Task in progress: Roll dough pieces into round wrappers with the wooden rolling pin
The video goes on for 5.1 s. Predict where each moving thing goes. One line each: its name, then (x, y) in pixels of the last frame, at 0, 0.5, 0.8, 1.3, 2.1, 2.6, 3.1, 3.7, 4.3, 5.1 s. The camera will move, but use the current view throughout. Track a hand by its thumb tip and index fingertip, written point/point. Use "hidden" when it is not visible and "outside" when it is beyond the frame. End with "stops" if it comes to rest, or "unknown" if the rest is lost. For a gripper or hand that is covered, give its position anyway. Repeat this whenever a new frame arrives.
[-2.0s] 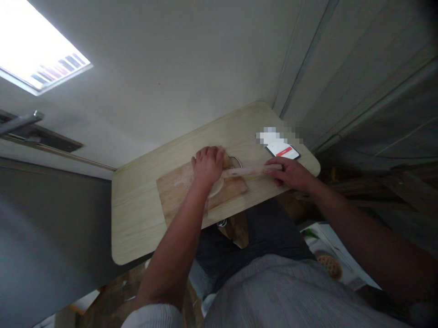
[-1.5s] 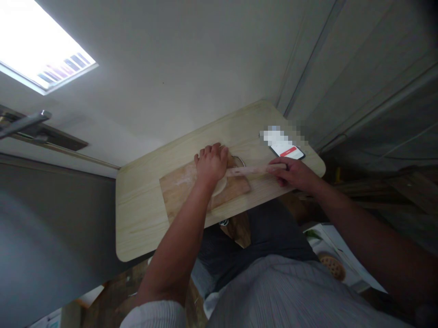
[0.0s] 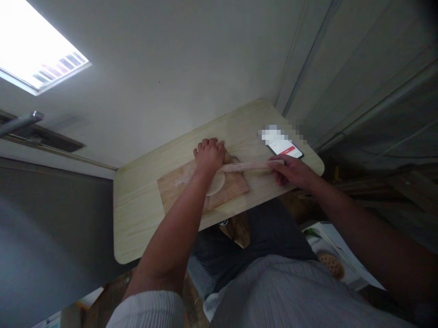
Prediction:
wooden rolling pin: (244, 167) (244, 167) (245, 169) (245, 173) (245, 182) (245, 184) (246, 186) (247, 189) (245, 188) (247, 177)
left hand: (222, 143)/(219, 143) (222, 144)/(220, 144) (222, 146)/(219, 145) (224, 153)/(222, 150) (226, 168)/(220, 158) (226, 173)/(220, 162) (225, 180)/(217, 165) (226, 186)/(216, 170) (226, 184)/(217, 171) (215, 197)/(202, 177)
right hand: (268, 164)/(269, 164) (267, 164)/(269, 165) (266, 166)/(270, 167) (265, 168)/(268, 171) (264, 175)/(267, 173) (265, 180)/(266, 175) (265, 185)/(267, 176) (265, 191)/(266, 179) (264, 194)/(265, 186) (267, 178)/(272, 180)

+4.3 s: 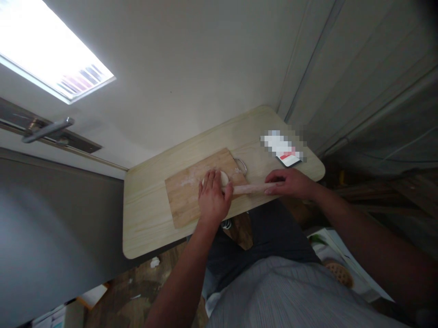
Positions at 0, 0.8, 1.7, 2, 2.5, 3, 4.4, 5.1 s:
wooden rolling pin: (248, 189) (250, 178) (248, 180) (246, 180) (247, 177) (246, 176) (247, 173) (247, 172)
left hand: (229, 185)/(221, 172) (219, 197)/(207, 178) (208, 165)/(209, 160) (226, 161)/(224, 157) (225, 157)/(225, 153) (225, 153)/(224, 151) (222, 149)/(221, 151) (222, 147)/(221, 150)
right hand: (266, 194)/(267, 187) (269, 179)/(273, 181) (265, 181)/(267, 179) (265, 180)/(268, 180) (265, 179)/(268, 177) (265, 176)/(268, 175) (265, 174)/(268, 174) (266, 172)/(269, 174)

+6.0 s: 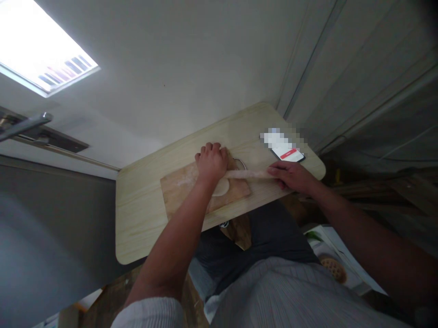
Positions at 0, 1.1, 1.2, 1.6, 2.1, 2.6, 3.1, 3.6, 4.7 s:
wooden rolling pin: (246, 174) (246, 181) (246, 182) (246, 184) (246, 185) (246, 189) (249, 171) (249, 172) (245, 184)
left hand: (223, 149)/(221, 148) (225, 162)/(224, 151) (225, 163)/(224, 152) (225, 169)/(223, 157) (226, 175)/(221, 161) (228, 180)/(222, 165) (211, 190)/(199, 182) (211, 187)/(207, 177) (227, 163)/(222, 156)
right hand: (267, 171)/(268, 175) (264, 178)/(266, 178) (264, 178)/(266, 178) (264, 180)/(266, 180) (264, 184)/(266, 183) (262, 192)/(266, 188) (265, 181)/(271, 184) (265, 181)/(271, 184) (262, 190)/(267, 186)

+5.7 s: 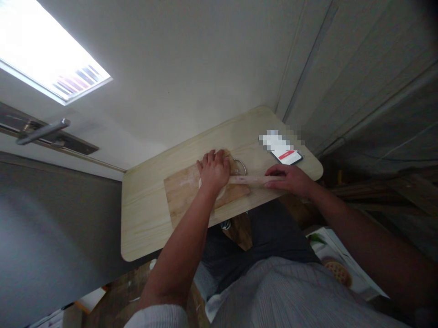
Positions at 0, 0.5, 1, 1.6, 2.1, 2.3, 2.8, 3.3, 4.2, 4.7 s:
wooden rolling pin: (246, 179) (247, 175) (247, 173) (247, 172) (246, 176) (246, 178) (246, 182) (246, 189) (247, 182) (243, 185)
round dough piece: (220, 191) (220, 191) (220, 191) (220, 191) (220, 191) (220, 191) (220, 191) (218, 188) (215, 184) (220, 188)
left hand: (227, 159)/(224, 152) (227, 155)/(224, 149) (224, 150)/(222, 146) (225, 147)/(222, 144) (226, 152)/(224, 148) (227, 155)/(225, 152) (227, 162)/(226, 155) (228, 175)/(223, 164) (207, 196)/(213, 174) (219, 162)/(217, 158)
right hand: (265, 185)/(266, 177) (266, 178)/(268, 172) (266, 176)/(268, 170) (266, 171)/(269, 169) (266, 172)/(268, 172) (265, 176)/(268, 174) (264, 185)/(265, 178) (264, 198)/(265, 188) (263, 191)/(266, 186) (260, 193)/(263, 187)

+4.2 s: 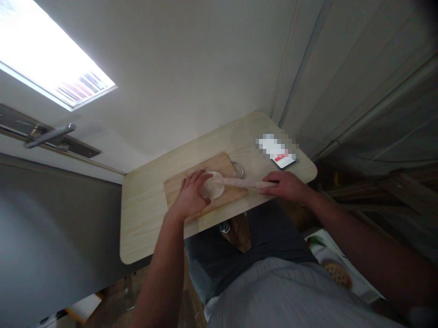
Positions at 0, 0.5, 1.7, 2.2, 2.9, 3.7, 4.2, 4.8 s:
left hand: (206, 197)/(212, 176) (218, 164)/(215, 160) (220, 156)/(219, 151) (218, 148)/(217, 149) (221, 148)/(220, 149) (223, 163)/(222, 158) (222, 174)/(221, 165) (208, 191)/(195, 185)
right hand: (260, 191)/(263, 187) (257, 193)/(260, 188) (260, 181)/(264, 180) (259, 175)/(265, 177) (259, 176)/(265, 178) (258, 186)/(263, 184) (257, 195)/(263, 190) (257, 193)/(263, 191)

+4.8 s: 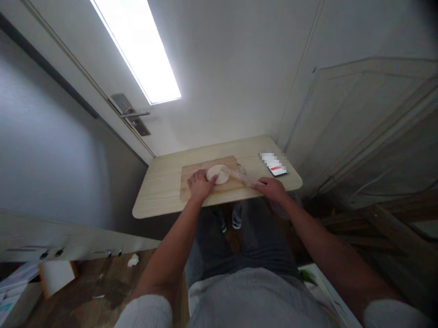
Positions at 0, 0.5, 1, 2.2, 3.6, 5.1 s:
wooden rolling pin: (243, 177) (244, 177) (235, 179) (231, 179) (234, 172) (234, 179)
left hand: (215, 177)/(205, 172) (213, 176)/(210, 171) (205, 176)/(205, 172) (220, 158)/(220, 160) (220, 150)/(220, 154) (221, 162)/(221, 158)
right hand: (251, 185)/(257, 188) (251, 185)/(256, 188) (242, 185)/(248, 189) (245, 182)/(251, 185) (246, 169)/(253, 176) (243, 183)/(251, 183)

